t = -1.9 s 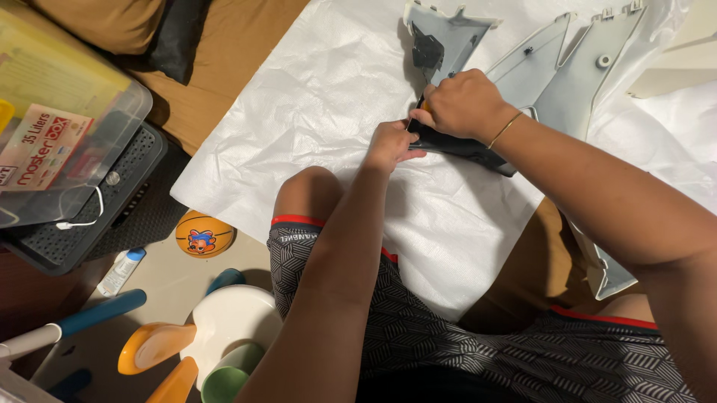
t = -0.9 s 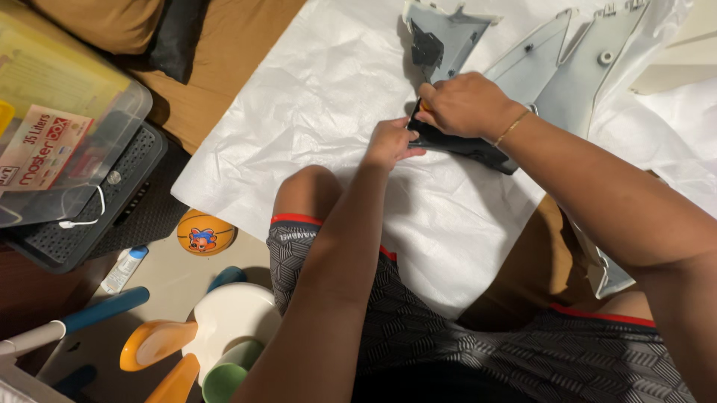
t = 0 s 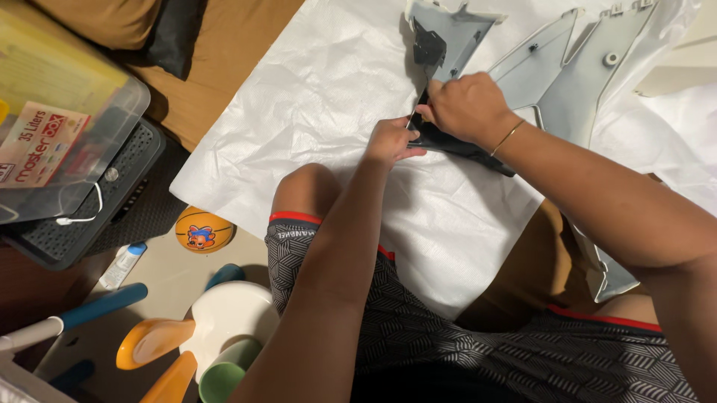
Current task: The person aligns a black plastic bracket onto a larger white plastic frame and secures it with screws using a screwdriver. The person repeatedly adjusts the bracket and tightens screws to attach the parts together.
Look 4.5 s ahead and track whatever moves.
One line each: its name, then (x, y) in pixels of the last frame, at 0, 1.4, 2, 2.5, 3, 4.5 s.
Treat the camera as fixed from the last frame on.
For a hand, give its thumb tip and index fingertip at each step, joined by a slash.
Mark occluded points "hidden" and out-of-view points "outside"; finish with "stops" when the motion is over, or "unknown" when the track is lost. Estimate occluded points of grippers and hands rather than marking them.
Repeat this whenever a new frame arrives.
red and yellow stubby screwdriver: hidden (440, 87) (446, 194) (449, 202) stops
black plastic bracket: (435, 135) (443, 126) (443, 124) (435, 122) (445, 123) (491, 92)
large white plastic frame: (567, 93) (568, 88) (565, 102) (562, 105) (571, 107) (608, 119)
left hand: (418, 135)/(419, 120) (419, 131)/(418, 116) (424, 149)/(420, 123) (417, 149)/(416, 126) (414, 147)/(409, 113) (473, 124)/(472, 90)
right hand: (420, 110)/(447, 99) (447, 96)/(452, 70) (453, 175)/(468, 169) (458, 115)/(458, 112) (467, 154)/(476, 118) (478, 134)/(503, 82)

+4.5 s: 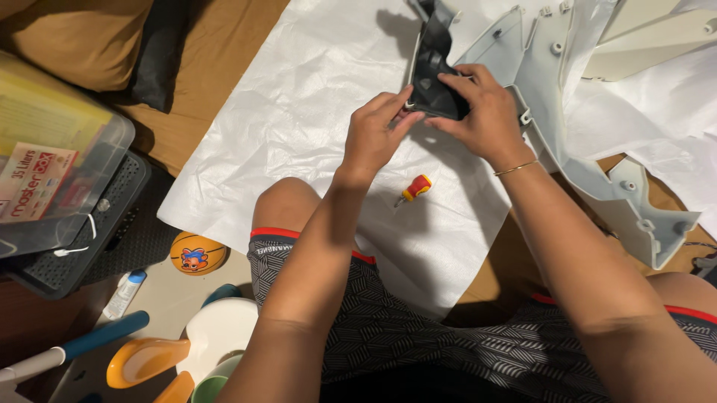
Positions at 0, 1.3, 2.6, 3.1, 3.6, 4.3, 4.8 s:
black plastic bracket: (434, 85) (404, 159) (425, 156) (404, 177) (397, 178) (411, 173) (411, 168)
large white plastic frame: (539, 95) (525, 104) (539, 103) (521, 119) (517, 123) (530, 118) (532, 114)
left hand: (421, 116)/(414, 85) (355, 85)/(372, 87) (403, 97)/(403, 101) (387, 144)/(369, 155) (377, 139)/(368, 147) (396, 171)/(396, 169) (399, 159)/(402, 167)
right hand: (431, 125)/(444, 75) (390, 123)/(397, 101) (438, 127)/(433, 121) (416, 151)/(408, 147) (408, 153)/(401, 148) (421, 164)/(424, 160) (418, 158)/(422, 154)

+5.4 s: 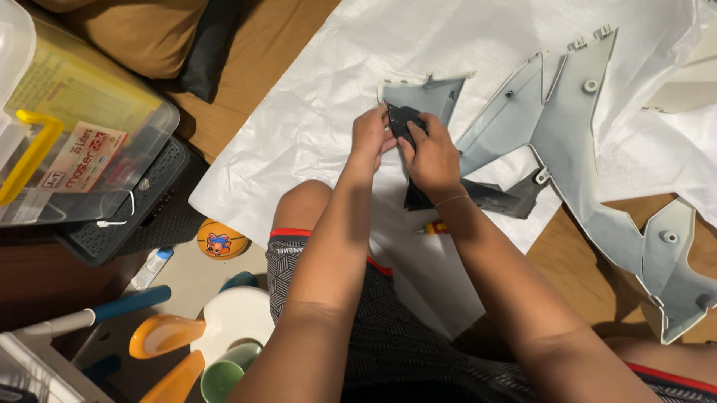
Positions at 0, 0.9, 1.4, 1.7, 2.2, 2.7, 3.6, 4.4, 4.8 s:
black plastic bracket: (419, 189) (430, 178) (430, 180) (432, 180) (421, 187) (426, 173) (424, 150) (435, 153) (427, 151)
left hand: (382, 109)/(392, 113) (417, 111)/(417, 114) (417, 116)/(416, 122) (418, 111)/(419, 119) (389, 121)/(406, 162) (400, 150)/(410, 156) (415, 163)/(418, 170) stops
right hand: (401, 140)/(411, 122) (435, 128)/(432, 115) (427, 129)/(429, 124) (432, 131)/(433, 123) (421, 167)/(421, 157) (426, 153)/(431, 146) (430, 148)/(437, 118) (465, 188)/(472, 154) (434, 181)/(433, 146)

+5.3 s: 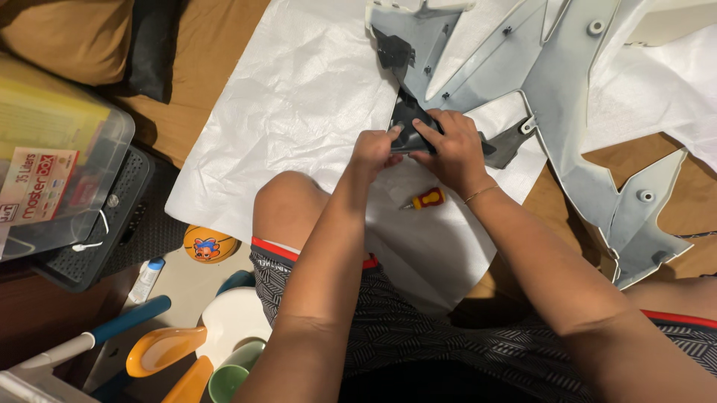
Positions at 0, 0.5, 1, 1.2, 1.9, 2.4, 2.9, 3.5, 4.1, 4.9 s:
red and yellow stubby screwdriver: (426, 199) (426, 199) (426, 199) (426, 199) (426, 199) (426, 199) (436, 191) (402, 108) stops
black plastic bracket: (409, 122) (409, 122) (409, 120) (409, 121) (417, 122) (415, 121) (424, 120) (428, 126) stops
large white plastic frame: (551, 88) (551, 89) (553, 85) (553, 86) (555, 88) (551, 86) (552, 82) (549, 75) (551, 68) (558, 65)
left hand: (397, 128)/(399, 144) (396, 130)/(401, 140) (389, 127)/(398, 143) (398, 127)/(400, 149) (406, 132)/(403, 145) (411, 129)/(409, 135) (414, 128)/(412, 134) (414, 126)/(398, 132) (413, 128)/(392, 131) (416, 127)/(403, 134)
right hand: (417, 159)/(416, 124) (420, 158)/(416, 123) (418, 156)/(416, 124) (418, 156)/(417, 124) (443, 138)/(437, 119) (444, 141)/(432, 114) (436, 204)/(430, 182) (412, 112)/(397, 100) (410, 111)/(392, 98) (403, 119)/(408, 104)

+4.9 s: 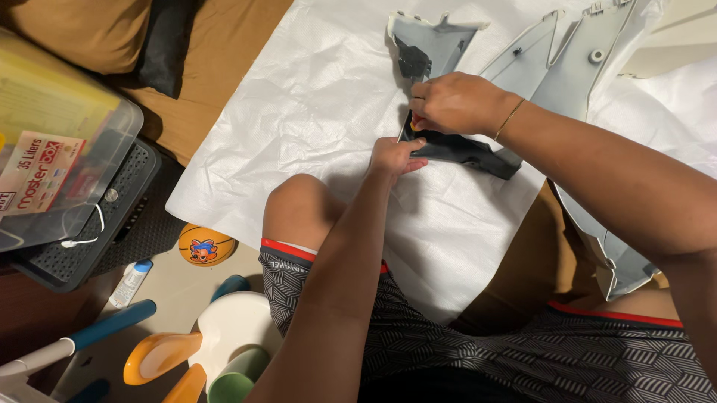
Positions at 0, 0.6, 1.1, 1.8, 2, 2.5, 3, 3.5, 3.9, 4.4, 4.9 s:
right hand: (419, 131)/(423, 116) (430, 127)/(434, 116) (432, 124)/(418, 119) (413, 133)/(420, 116) (401, 129)/(422, 117) (430, 120)/(416, 112) (424, 128)/(431, 112) (438, 115)/(414, 108) (429, 118)/(410, 110) (415, 126)/(422, 109) (409, 131)/(426, 112)

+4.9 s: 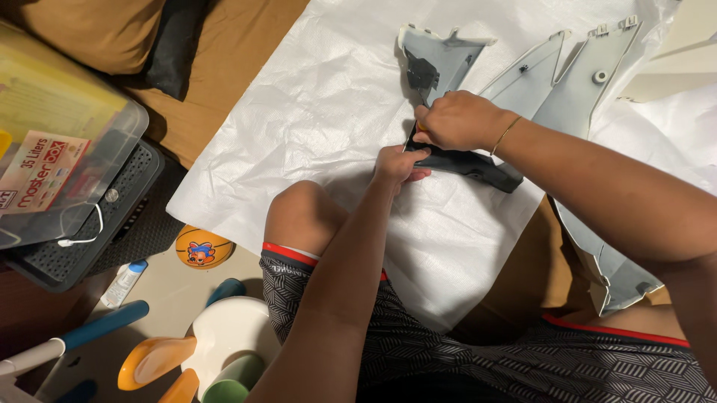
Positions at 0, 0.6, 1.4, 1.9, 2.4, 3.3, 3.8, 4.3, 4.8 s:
left hand: (428, 151)/(421, 154) (428, 151)/(414, 154) (432, 149)/(422, 158) (430, 151)/(422, 158) (430, 151)/(420, 156) (432, 150)/(425, 155) (431, 150)/(423, 158) (432, 151)/(424, 157) (418, 147)/(406, 145)
right hand: (417, 142)/(434, 124) (429, 142)/(439, 127) (434, 145)/(427, 129) (422, 140)/(438, 123) (428, 136)/(431, 122) (422, 133)/(431, 126) (427, 139)/(436, 124) (421, 134)/(437, 123) (443, 126)/(433, 113)

